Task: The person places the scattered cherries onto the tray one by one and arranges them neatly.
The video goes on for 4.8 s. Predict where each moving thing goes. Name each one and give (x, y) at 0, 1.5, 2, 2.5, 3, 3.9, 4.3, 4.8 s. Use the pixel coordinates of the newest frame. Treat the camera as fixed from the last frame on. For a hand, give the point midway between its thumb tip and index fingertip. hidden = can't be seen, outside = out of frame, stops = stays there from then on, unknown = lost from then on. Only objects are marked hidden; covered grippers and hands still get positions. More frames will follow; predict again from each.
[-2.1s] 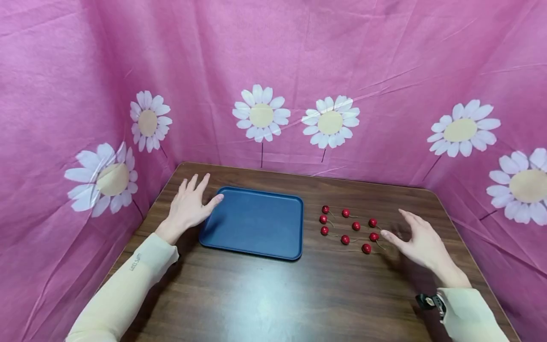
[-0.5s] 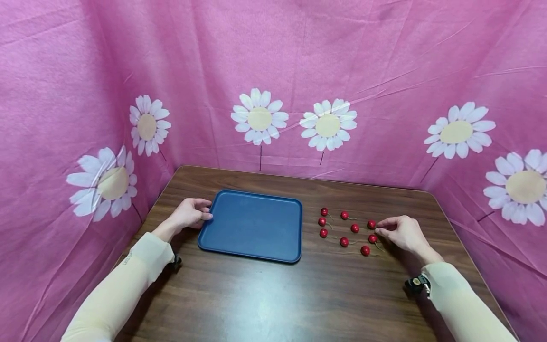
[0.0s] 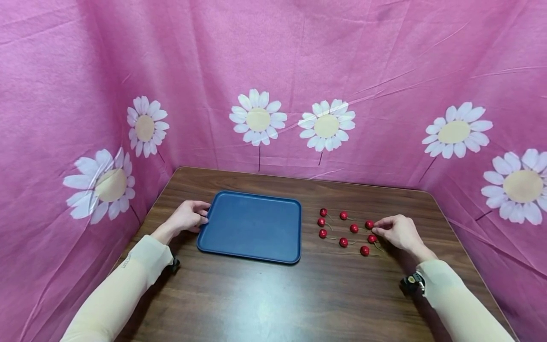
red cherry: (369, 225) (353, 213) (328, 204) (302, 198) (275, 196) (235, 205) (229, 204) (227, 206)
right hand: (381, 231) (366, 217) (340, 209) (313, 202) (285, 200) (242, 207) (236, 206) (234, 208)

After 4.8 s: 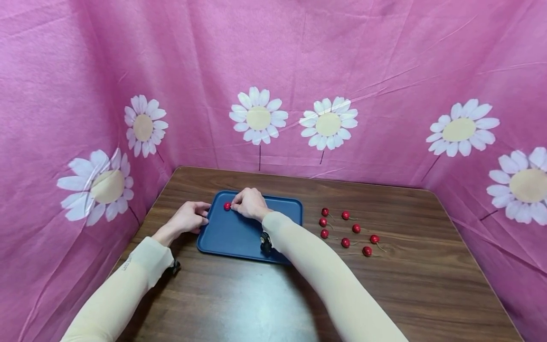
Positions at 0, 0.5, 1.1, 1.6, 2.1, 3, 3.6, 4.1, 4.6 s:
right hand: (234, 209) (233, 209) (233, 209) (237, 208) (254, 210) (323, 205) (363, 215) (388, 230) (390, 249)

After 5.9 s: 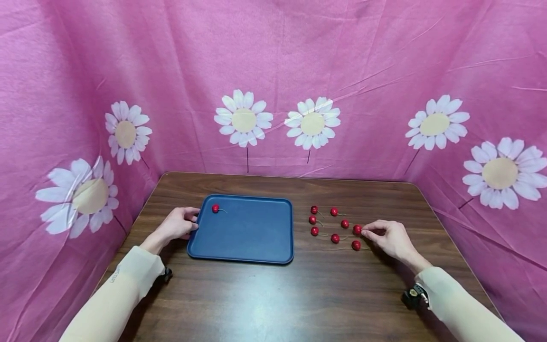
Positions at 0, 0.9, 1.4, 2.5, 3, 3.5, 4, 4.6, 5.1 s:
red cherry: (357, 230) (331, 214) (315, 205) (270, 201) (252, 207) (245, 209) (240, 207) stops
right hand: (371, 233) (342, 218) (327, 209) (278, 204) (260, 210) (252, 211) (245, 209) stops

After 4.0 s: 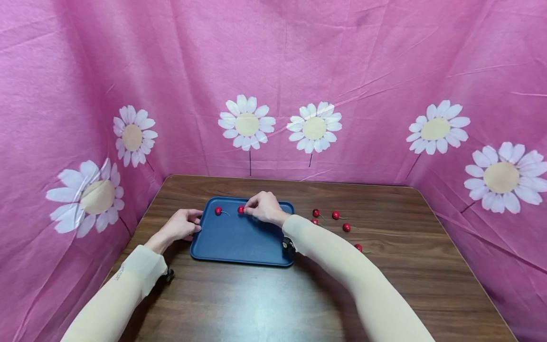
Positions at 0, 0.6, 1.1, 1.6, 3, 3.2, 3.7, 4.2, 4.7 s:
right hand: (248, 212) (248, 215) (247, 216) (248, 216) (301, 215) (319, 215) (354, 220) (364, 227) (361, 228)

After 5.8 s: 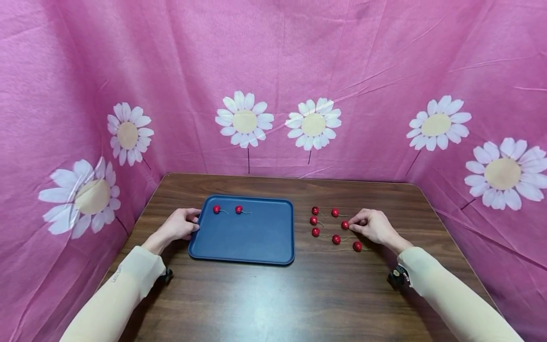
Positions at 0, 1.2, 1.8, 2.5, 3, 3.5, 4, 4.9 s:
red cherry: (345, 225) (345, 220) (333, 210) (302, 205) (283, 207) (272, 210) stops
right hand: (357, 228) (357, 223) (345, 214) (313, 208) (294, 209) (280, 211) stops

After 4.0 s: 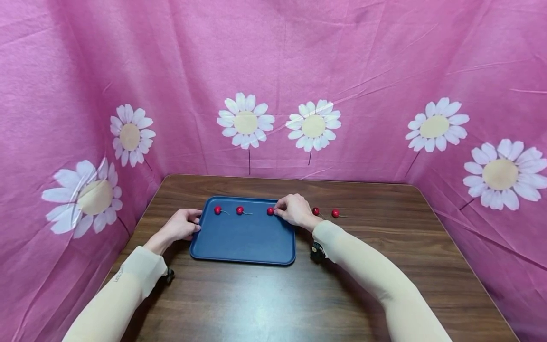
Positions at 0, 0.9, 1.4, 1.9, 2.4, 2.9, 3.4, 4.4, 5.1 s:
red cherry: (335, 213) (335, 213) (335, 213) (335, 213) (335, 213) (335, 213) (336, 214) (332, 205) (309, 199)
right hand: (278, 212) (278, 215) (279, 216) (283, 209) (312, 203) (347, 208) (347, 216) (345, 209) (320, 201)

